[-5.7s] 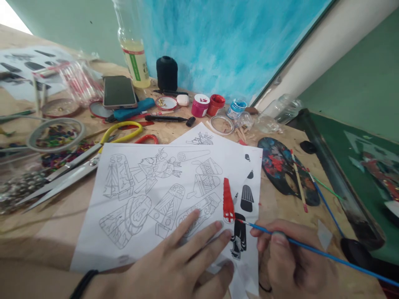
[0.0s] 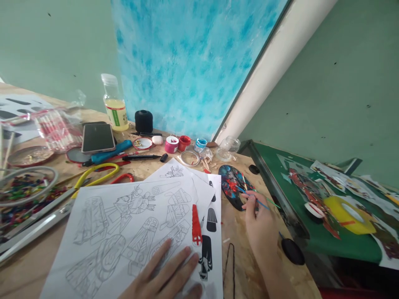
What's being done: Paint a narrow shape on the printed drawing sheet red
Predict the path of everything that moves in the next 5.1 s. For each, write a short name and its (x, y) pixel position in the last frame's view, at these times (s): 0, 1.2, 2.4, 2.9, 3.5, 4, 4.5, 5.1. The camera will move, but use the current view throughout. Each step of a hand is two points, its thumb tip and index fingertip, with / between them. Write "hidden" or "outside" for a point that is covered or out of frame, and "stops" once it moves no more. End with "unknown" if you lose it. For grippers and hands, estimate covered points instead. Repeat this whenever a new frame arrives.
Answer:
thin blue paintbrush: (257, 200) (255, 200) (266, 202) (270, 209) (251, 231) (243, 240) stops
right hand: (250, 196)/(244, 196) (248, 198)/(242, 195) (259, 197)/(257, 198) (265, 203)/(259, 208) (236, 216)/(233, 230) (229, 224)/(224, 246) stops

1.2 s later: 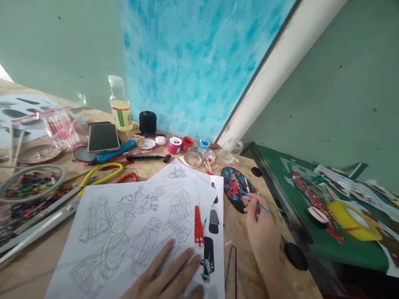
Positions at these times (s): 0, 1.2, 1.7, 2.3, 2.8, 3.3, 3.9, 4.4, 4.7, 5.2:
thin blue paintbrush: (258, 203) (269, 204) (273, 212) (254, 234) (246, 242) stops
right hand: (251, 200)/(245, 197) (262, 199)/(260, 200) (269, 206)/(262, 211) (239, 218)/(236, 232) (232, 226)/(227, 248) stops

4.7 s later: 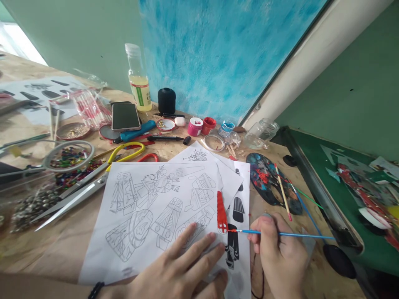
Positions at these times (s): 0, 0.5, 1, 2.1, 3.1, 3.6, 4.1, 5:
left hand: (216, 297)/(228, 275) outside/(228, 277) (216, 298)/(227, 275) outside/(228, 279) outside/(227, 277) outside/(226, 278) outside/(227, 276) outside/(227, 277)

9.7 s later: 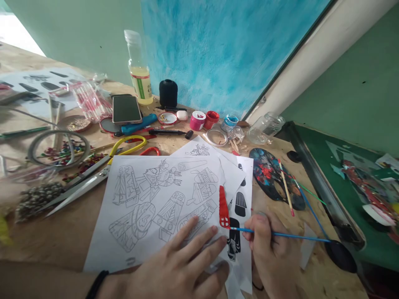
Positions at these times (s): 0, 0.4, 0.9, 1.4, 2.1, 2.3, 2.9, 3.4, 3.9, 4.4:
left hand: (219, 298)/(229, 270) (214, 290)/(228, 269) (219, 294)/(228, 267) (218, 288)/(227, 267) (217, 292)/(229, 269) (217, 291)/(229, 268) (217, 294)/(228, 268) (217, 293)/(228, 269) (219, 298)/(229, 270) (219, 298)/(229, 271)

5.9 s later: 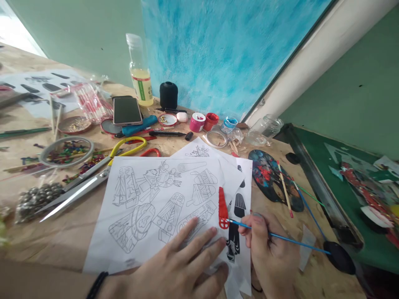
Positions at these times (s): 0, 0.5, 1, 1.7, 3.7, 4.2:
left hand: (216, 296)/(228, 270) (217, 298)/(228, 270) (217, 295)/(228, 270) (216, 291)/(228, 269) (149, 100)/(141, 91) (132, 101)/(119, 91)

